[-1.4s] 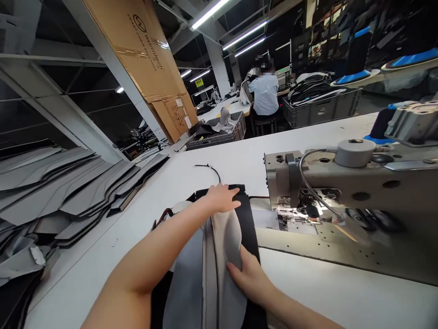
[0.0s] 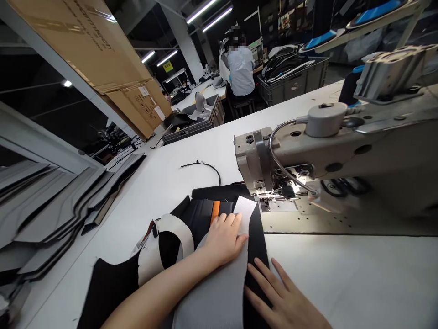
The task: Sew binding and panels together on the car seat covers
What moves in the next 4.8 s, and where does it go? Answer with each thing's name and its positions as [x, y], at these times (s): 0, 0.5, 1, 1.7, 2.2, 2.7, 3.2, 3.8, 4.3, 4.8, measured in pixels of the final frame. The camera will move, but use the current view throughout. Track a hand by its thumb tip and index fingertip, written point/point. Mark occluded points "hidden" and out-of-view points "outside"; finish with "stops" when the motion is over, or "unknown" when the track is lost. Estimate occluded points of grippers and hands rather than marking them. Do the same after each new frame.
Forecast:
black and gray car seat cover with orange stripe: [195, 265] [203, 258] [205, 268] [213, 268] [212, 268] [211, 268] [213, 266] [216, 250] [215, 251] [216, 253]
left hand: [245, 231]/[241, 214] [255, 230]/[254, 212] [262, 224]/[261, 214] [263, 223]/[264, 209] [265, 220]/[265, 206] [265, 225]/[267, 213] [263, 222]/[265, 226] [262, 224]/[263, 206] [263, 218]/[266, 205] [266, 223]/[267, 209]
right hand: [254, 303]/[244, 286] [264, 301]/[247, 287] [269, 309]/[253, 297] [277, 309]/[260, 297] [280, 305]/[261, 293] [281, 307]/[257, 289] [284, 301]/[263, 290] [281, 252]/[286, 259] [272, 208]/[271, 211] [289, 228]/[281, 229]

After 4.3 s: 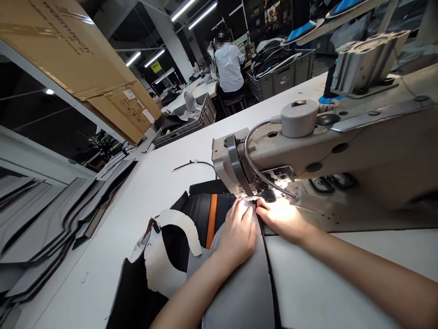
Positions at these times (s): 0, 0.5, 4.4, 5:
black and gray car seat cover with orange stripe: [204, 261] [204, 264] [201, 268] [194, 262]
translucent binding strip with black edge: hidden hidden [320, 297] [279, 288]
left hand: [252, 223]/[254, 207] [255, 227]/[256, 211] outside outside
right hand: [261, 210]/[260, 213] [278, 230]/[271, 232] [322, 272]/[300, 250] [267, 295]/[257, 231]

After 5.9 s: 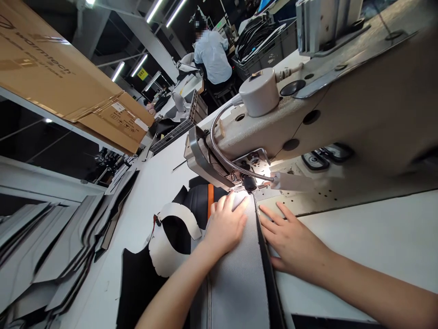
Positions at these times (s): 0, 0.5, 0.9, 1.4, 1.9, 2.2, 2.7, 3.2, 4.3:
left hand: [243, 215]/[247, 198] [250, 213]/[247, 197] [250, 213]/[249, 196] [249, 213]/[249, 196] [251, 212]/[250, 197] [251, 202]/[251, 198] [259, 250]/[252, 210] [252, 245]/[252, 208] [252, 226]/[252, 197]
right hand: [260, 253]/[253, 229] [266, 273]/[261, 233] [271, 274]/[264, 244] [270, 273]/[264, 245] [278, 263]/[287, 273] [279, 262]/[283, 272] [294, 303]/[272, 297] outside/[260, 327] [268, 263]/[254, 253]

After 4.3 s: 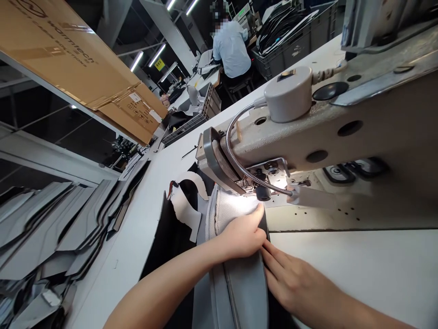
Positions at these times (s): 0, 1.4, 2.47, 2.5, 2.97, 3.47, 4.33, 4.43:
black and gray car seat cover with orange stripe: [209, 251] [211, 253] [217, 241] [217, 240] [218, 238] [218, 236] [214, 235] [212, 234]
left hand: [258, 233]/[261, 202] [237, 237]/[258, 210] [255, 240]/[260, 211] [253, 237]/[259, 209] [250, 237]/[256, 207] [251, 235]/[258, 206] [241, 236]/[252, 206] [235, 230]/[251, 207]
right hand: [272, 274]/[257, 260] [266, 269]/[262, 264] [282, 247]/[264, 241] [282, 245]/[264, 238] [281, 237]/[260, 232] [301, 257]/[266, 248] [291, 248]/[266, 255] unknown

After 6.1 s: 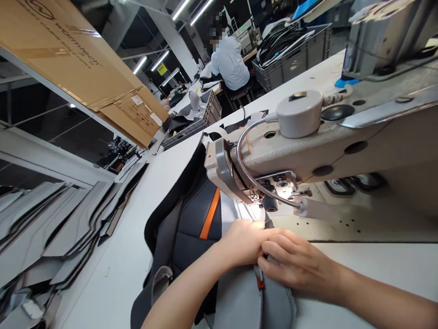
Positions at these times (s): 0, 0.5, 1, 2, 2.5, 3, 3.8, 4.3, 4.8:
black and gray car seat cover with orange stripe: [214, 239] [213, 228] [212, 228] [212, 248] [213, 250] [213, 246] [210, 249] [205, 251] [198, 234]
left hand: [269, 243]/[274, 239] [247, 230]/[254, 237] [252, 237]/[264, 235] [233, 222]/[232, 208] [235, 217]/[239, 216] [254, 231]/[258, 213] [249, 232]/[256, 214] [253, 231]/[253, 239] [239, 220]/[237, 227]
right hand: [273, 261]/[260, 263] [272, 222]/[266, 216] unknown

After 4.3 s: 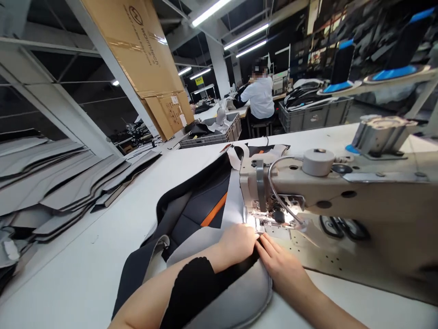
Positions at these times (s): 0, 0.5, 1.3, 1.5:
black and gray car seat cover with orange stripe: [205, 242] [202, 226] [208, 238] [210, 238]
left hand: [251, 238]/[250, 245] [243, 225]/[239, 231] [249, 225]/[239, 230] [252, 230]/[244, 236]
right hand: [269, 256]/[255, 242] [268, 238]/[256, 235] [275, 262]/[259, 238] [275, 263]/[258, 237]

